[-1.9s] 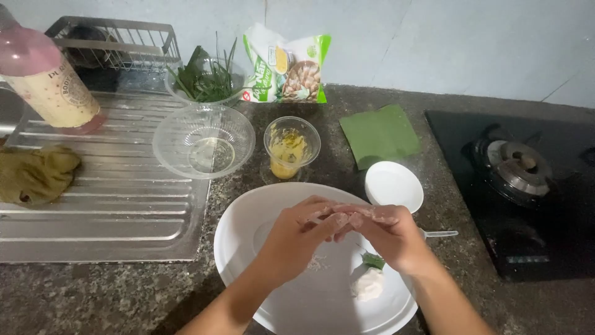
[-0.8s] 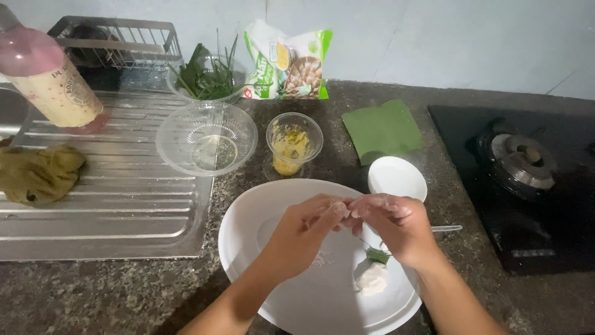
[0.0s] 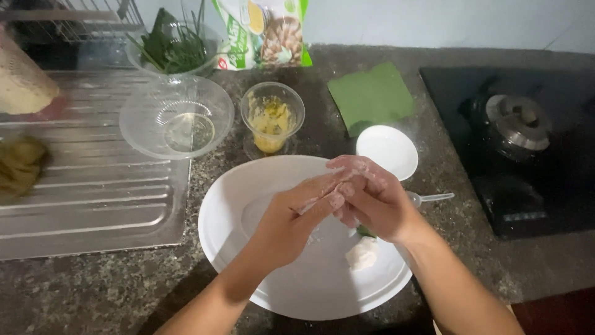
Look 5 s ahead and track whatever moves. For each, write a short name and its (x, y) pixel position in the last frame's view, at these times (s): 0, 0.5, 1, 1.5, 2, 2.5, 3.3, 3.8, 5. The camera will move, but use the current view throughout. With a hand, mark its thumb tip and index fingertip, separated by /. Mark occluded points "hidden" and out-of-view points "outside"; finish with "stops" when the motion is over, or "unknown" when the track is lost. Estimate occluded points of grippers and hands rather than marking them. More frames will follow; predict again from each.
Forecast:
left hand: (338, 196)/(353, 178) (340, 182)/(336, 213) (335, 202)/(333, 182) (323, 206)/(327, 190) (325, 207)/(331, 195) (319, 194)/(321, 183) (330, 181)/(335, 192) (323, 182)/(346, 189) (324, 178)/(344, 182)
right hand: (346, 185)/(329, 166) (345, 187)/(324, 178) (343, 175)/(313, 174) (346, 174)/(310, 172) (354, 183)/(322, 169) (380, 223)/(371, 221) (343, 201)/(334, 191) (336, 191)/(333, 184) (339, 199)/(322, 177)

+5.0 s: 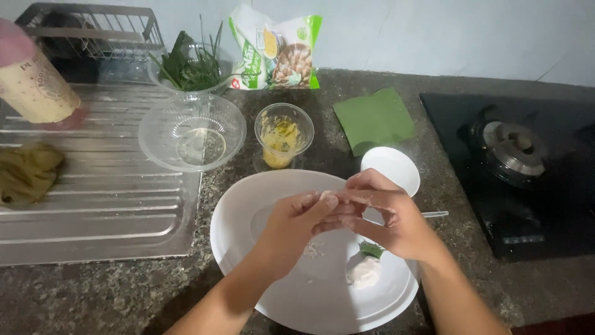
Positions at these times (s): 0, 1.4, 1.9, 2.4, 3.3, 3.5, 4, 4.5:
small piece of white dough: (328, 196) (337, 207) (325, 199) hidden hidden (318, 207) (311, 196) (304, 186)
left hand: (334, 197)/(352, 201) (332, 202)/(357, 214) (303, 189)/(317, 213) (298, 186)/(293, 204) (314, 196)/(321, 212) (313, 191)/(332, 214) (323, 203)/(333, 209) (308, 190)/(309, 188)
right hand: (346, 217)/(331, 196) (335, 212)/(331, 200) (324, 216)/(333, 222) (305, 256)/(295, 251) (332, 201)/(330, 201) (329, 200)/(326, 203) (326, 213)/(320, 211) (337, 211)/(328, 209)

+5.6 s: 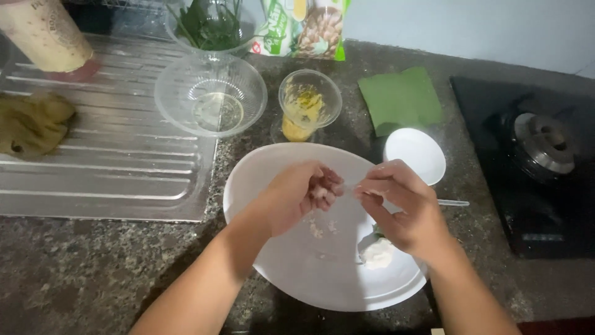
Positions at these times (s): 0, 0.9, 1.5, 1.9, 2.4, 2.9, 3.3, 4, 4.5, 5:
small piece of white dough: (321, 194) hidden hidden hidden hidden hidden (329, 188) (332, 206) (337, 200) (369, 173)
left hand: (325, 174)/(338, 182) (329, 164)/(344, 174) (311, 148)/(328, 162) (310, 146)/(324, 169) (318, 146)/(327, 175) (317, 143)/(312, 172) (319, 149)/(348, 156) (336, 161)/(372, 170) (336, 160)/(367, 166) (341, 163)/(366, 167)
right hand: (363, 192)/(355, 189) (337, 213)/(324, 201) (354, 211)/(342, 179) (364, 201)/(343, 174) (366, 193)/(348, 171) (367, 191)/(350, 172) (347, 200)/(345, 178) (338, 206)/(331, 193) (341, 203)/(335, 187) (367, 182)/(370, 164)

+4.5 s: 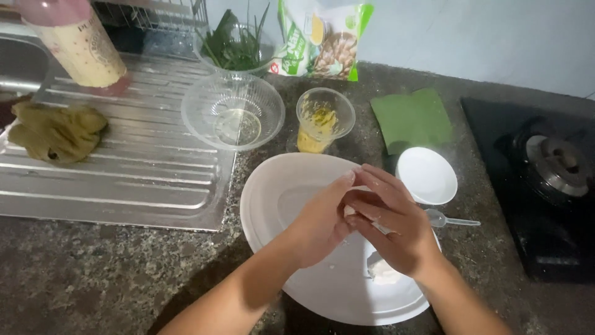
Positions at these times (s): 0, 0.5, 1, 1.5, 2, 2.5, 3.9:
small piece of white dough: (350, 212) (382, 187) (376, 189) (370, 190) (378, 196) (377, 192) (374, 192)
left hand: (350, 174)/(379, 181) (354, 177)/(379, 181) (373, 190)/(389, 199) (362, 186)/(375, 197) (369, 188)/(392, 196) (378, 193)/(394, 197) (373, 186)/(396, 193)
right hand: (354, 216)/(349, 199) (380, 196)/(383, 179) (372, 202)/(375, 189) (382, 199)/(381, 183) (376, 206)/(385, 198) (382, 209)/(388, 184) (393, 195)/(383, 177)

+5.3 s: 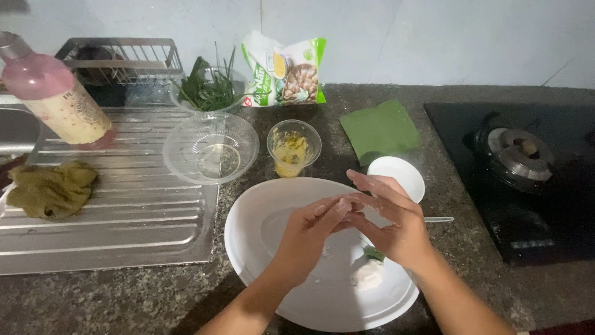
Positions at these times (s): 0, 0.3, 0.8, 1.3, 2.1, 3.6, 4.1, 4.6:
left hand: (343, 204)/(360, 204) (342, 202)/(359, 216) (343, 197)/(366, 202) (353, 203)/(366, 206) (342, 203)/(356, 206) (346, 202)/(371, 202) (346, 209)/(363, 211) (342, 209)/(355, 188)
right hand: (349, 216)/(352, 189) (352, 210)/(351, 196) (357, 207)/(347, 197) (356, 211)/(348, 197) (353, 214)/(343, 194) (356, 211)/(349, 187) (350, 216)/(343, 200) (346, 211)/(337, 197)

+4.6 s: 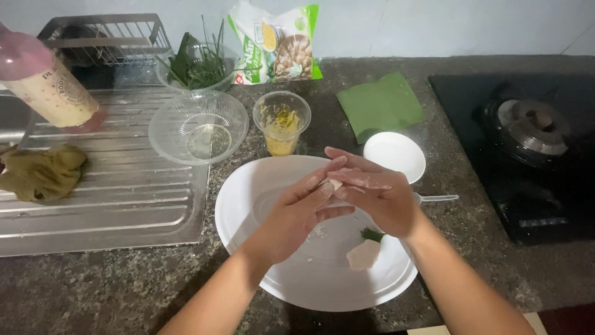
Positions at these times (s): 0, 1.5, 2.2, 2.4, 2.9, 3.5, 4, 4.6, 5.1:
small piece of white dough: (334, 185) (338, 191) (331, 189) (331, 188) (338, 186) (335, 189) (332, 185) (332, 189) (352, 175)
left hand: (330, 186)/(345, 164) (338, 192)/(344, 159) (334, 186)/(345, 166) (332, 184)/(343, 163) (330, 184)/(346, 158) (331, 182)/(344, 163) (331, 182)/(342, 166) (330, 187)/(342, 158) (318, 179)/(329, 151)
right hand: (336, 188)/(326, 174) (341, 188)/(334, 181) (333, 186)/(323, 180) (329, 201)/(319, 177) (332, 194)/(326, 177) (331, 198)/(323, 182) (332, 192)/(321, 178) (331, 197)/(316, 179) (345, 178)/(338, 173)

